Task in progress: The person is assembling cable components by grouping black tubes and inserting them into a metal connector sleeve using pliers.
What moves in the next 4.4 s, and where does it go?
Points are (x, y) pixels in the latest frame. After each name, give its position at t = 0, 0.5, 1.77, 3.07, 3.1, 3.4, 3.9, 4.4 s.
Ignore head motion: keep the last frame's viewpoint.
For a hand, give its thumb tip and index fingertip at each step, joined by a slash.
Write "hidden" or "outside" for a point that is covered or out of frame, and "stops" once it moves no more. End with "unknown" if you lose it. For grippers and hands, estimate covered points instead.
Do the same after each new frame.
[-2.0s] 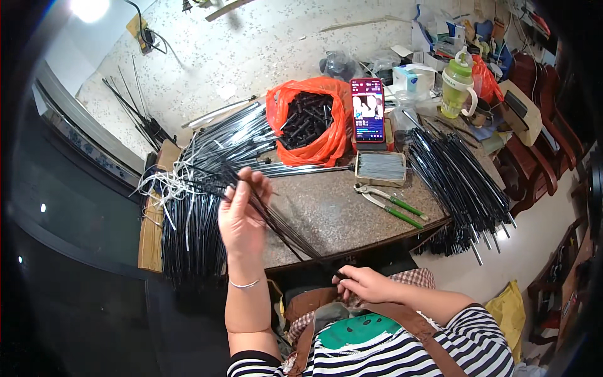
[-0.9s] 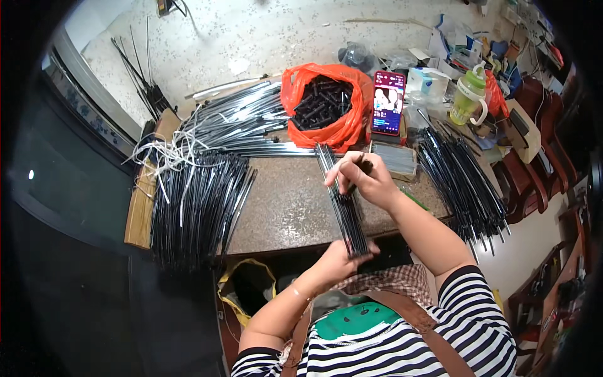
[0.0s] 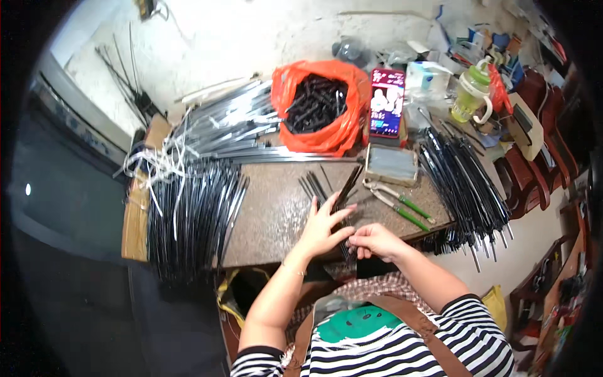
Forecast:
bunch of thin black ribs: (334, 212) (300, 228) (336, 218) stops
left hand: (357, 240)/(360, 216) (309, 235)/(309, 231) (351, 230)/(356, 223) (353, 213)/(359, 210) stops
right hand: (355, 247)/(355, 254) (379, 247)/(377, 254) (343, 235)/(322, 205) (396, 178)/(399, 176) (396, 178)/(398, 175) (369, 212)/(361, 204) (375, 214)/(367, 204) (378, 212)/(369, 203)

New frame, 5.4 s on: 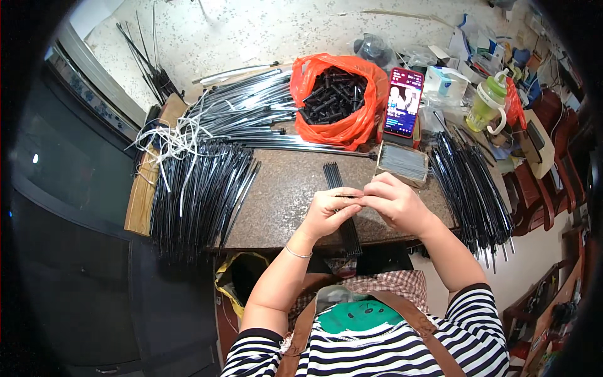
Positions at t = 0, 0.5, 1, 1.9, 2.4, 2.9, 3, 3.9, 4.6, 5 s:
bunch of thin black ribs: (343, 211) (341, 212) (348, 221) (349, 251) (327, 264) stops
thin silver wire: (361, 197) (353, 196) (351, 233) (345, 286) (300, 320) (307, 326) (307, 326) (301, 319) (308, 319) (311, 313)
thin silver wire: hidden hidden hidden hidden (361, 213) (359, 217) (360, 219) (375, 239) (368, 218) (355, 217)
left hand: (365, 219)/(369, 213) (366, 224)/(369, 221) (368, 245)/(380, 234) (352, 274)/(362, 245) (340, 289)/(345, 259) (334, 280)/(345, 263) (335, 279)/(346, 263) (334, 280)/(349, 266) (333, 277)/(350, 265) (339, 277)/(350, 260)
right hand: (383, 214)/(370, 208) (373, 213)/(362, 200) (343, 213)/(331, 196) (407, 173)/(409, 168) (381, 231)/(372, 224) (375, 233)/(375, 230) (370, 237)/(368, 232) (394, 250)/(395, 246) (395, 230)/(387, 224) (376, 233)/(370, 229)

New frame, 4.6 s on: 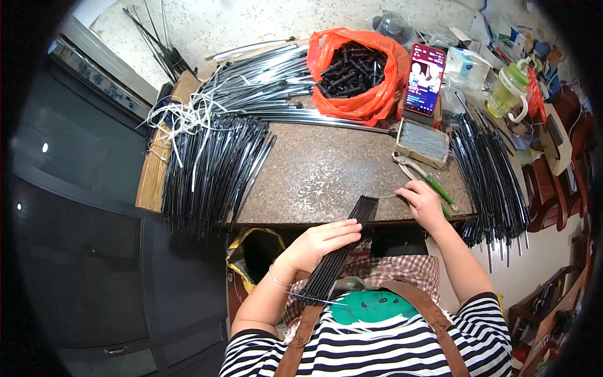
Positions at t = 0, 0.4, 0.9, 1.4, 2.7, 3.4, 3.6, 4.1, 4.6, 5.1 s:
bunch of thin black ribs: (339, 249) (341, 248) (425, 170) (414, 146) (388, 211) (388, 188) (384, 176) (370, 173) (366, 163) (361, 172)
metal shaft with black notched cap: hidden hidden hidden hidden (364, 231) (366, 201) (370, 187) (365, 177) (362, 147) (348, 150)
thin silver wire: (318, 300) (322, 294) (383, 129) hidden hidden hidden hidden hidden hidden hidden
thin silver wire: (385, 197) (371, 195) hidden hidden (385, 168) (384, 149) (390, 138) (381, 123) (373, 89) (362, 93)
left hand: (347, 258)/(365, 245) (353, 257)/(366, 240) (400, 200)/(411, 176) (290, 102)/(295, 96) (363, 211)/(357, 171) (374, 195)/(366, 138) (374, 176)/(378, 130) (344, 152)/(370, 119) (368, 142)/(343, 92) (329, 155)/(353, 111)
right hand: (412, 211)/(405, 205) (393, 213)/(386, 209) (464, 162)/(427, 148) (410, 161)/(405, 129) (396, 193)/(389, 157) (397, 172)/(408, 110) (413, 175)/(417, 114) (393, 161)/(406, 102) (387, 130)/(380, 92) (365, 153)/(360, 140)

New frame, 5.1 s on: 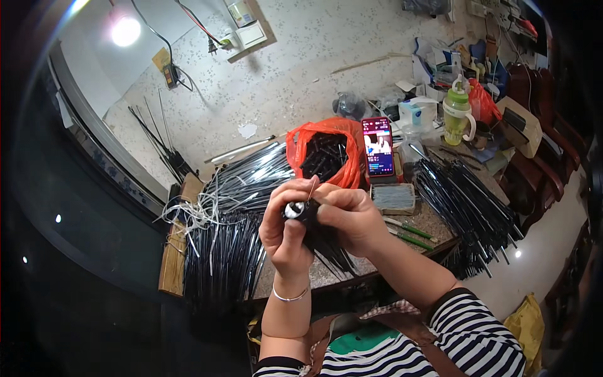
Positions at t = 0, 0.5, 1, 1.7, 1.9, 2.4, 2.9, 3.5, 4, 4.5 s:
bunch of thin black ribs: (322, 240) (314, 265) (293, 296) (289, 270) (288, 278) (290, 280) (285, 284) (289, 284) (292, 286) (297, 285)
green-handled pliers: (403, 231) (403, 231) (403, 231) (361, 265) (351, 267) (352, 260) (356, 272) (346, 286) (345, 284) (349, 255)
metal shaft with black notched cap: (311, 229) (310, 256) (288, 293) (286, 263) (285, 272) (288, 271) (286, 275) (287, 276) (287, 277) (294, 276)
thin silver wire: (312, 191) (322, 242) (323, 297) (300, 263) (298, 270) (305, 267) hidden hidden hidden hidden
left hand: (296, 234)/(310, 204) (345, 270)/(326, 253) (337, 297)/(311, 291) (324, 266)/(306, 266) (316, 272)/(303, 272) (312, 276)/(303, 269) (317, 282)/(302, 270) (337, 289)/(313, 271) (336, 277)/(310, 267) (336, 276)/(307, 252)
right hand: (324, 228)/(319, 221) (330, 275)/(329, 261) (361, 314)/(355, 302) (401, 297)/(403, 289) (403, 290)/(397, 278) (398, 270)/(381, 248) (395, 281)/(381, 268) (377, 315)/(363, 304) (367, 317)/(362, 312) (382, 282)/(379, 276)

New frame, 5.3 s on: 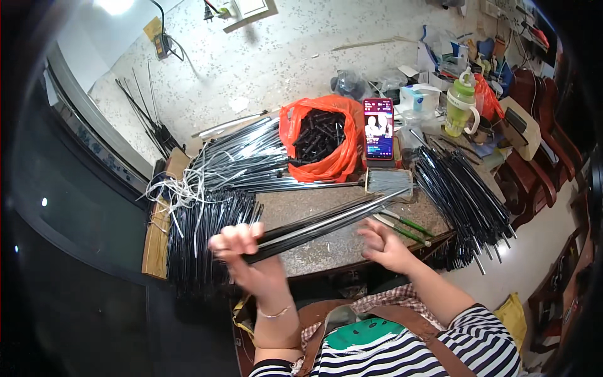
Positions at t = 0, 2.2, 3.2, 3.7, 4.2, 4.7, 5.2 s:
bunch of thin black ribs: (316, 227) (335, 232) (332, 239) (328, 241) (328, 239) (325, 246) (356, 269)
metal shaft with black notched cap: (325, 223) (326, 186) (320, 201) (306, 205) (311, 207) (334, 216) (366, 237)
black plastic connector sleeve: hidden (293, 122) (314, 187) (297, 194) (314, 211) (335, 222) (364, 239)
left hand: (229, 264)/(234, 260) (292, 115)/(286, 88) (331, 224)/(307, 194) (322, 230)/(292, 209) (322, 235)/(304, 220) (346, 249)/(333, 234) (356, 265)/(358, 259)
right hand: (372, 257)/(368, 238) (340, 237)/(339, 220) (340, 241)/(344, 220) (334, 239)/(330, 217) (337, 236)/(340, 228) (351, 245)/(351, 218) (373, 257)/(377, 237)

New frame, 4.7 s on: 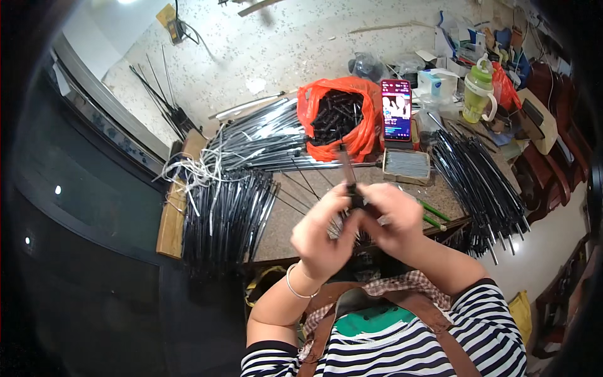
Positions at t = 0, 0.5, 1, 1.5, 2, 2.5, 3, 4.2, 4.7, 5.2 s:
bunch of thin black ribs: (344, 221) (373, 246) (357, 231) (356, 226) (353, 237) (348, 233) (339, 235) (327, 242) (305, 245) (298, 248)
green-handled pliers: (429, 213) (429, 213) (429, 213) (429, 213) (429, 213) (429, 213) (429, 213) (403, 213) (365, 222) (346, 247)
metal shaft with black notched cap: (354, 191) (385, 214) (366, 199) (344, 189) (335, 205) (323, 211) (323, 209) (307, 214) (294, 211) (280, 225)
black plastic connector sleeve: (355, 197) (383, 216) (364, 206) (346, 197) (336, 208) (330, 214) (327, 214) (311, 218) (293, 218) (284, 228)
thin silver wire: hidden (396, 230) (374, 202) (355, 206) (353, 205) (346, 204) (341, 211) hidden hidden hidden
left hand: (365, 225)/(353, 209) (374, 242)/(376, 236) (360, 222)/(357, 215) (347, 220)/(347, 193) (347, 233)/(342, 204) (358, 226)/(345, 213) (362, 231)/(347, 215) (352, 230)/(345, 206) (351, 246)/(314, 190) (312, 255)/(308, 203)
right hand: (370, 222)/(371, 194) (391, 235)/(396, 214) (377, 227)/(384, 210) (373, 206)/(377, 194) (361, 227)/(364, 215) (354, 225)/(355, 219) (355, 225)/(356, 220) (422, 245)/(417, 231) (421, 244)/(421, 237) (389, 286)/(378, 254)

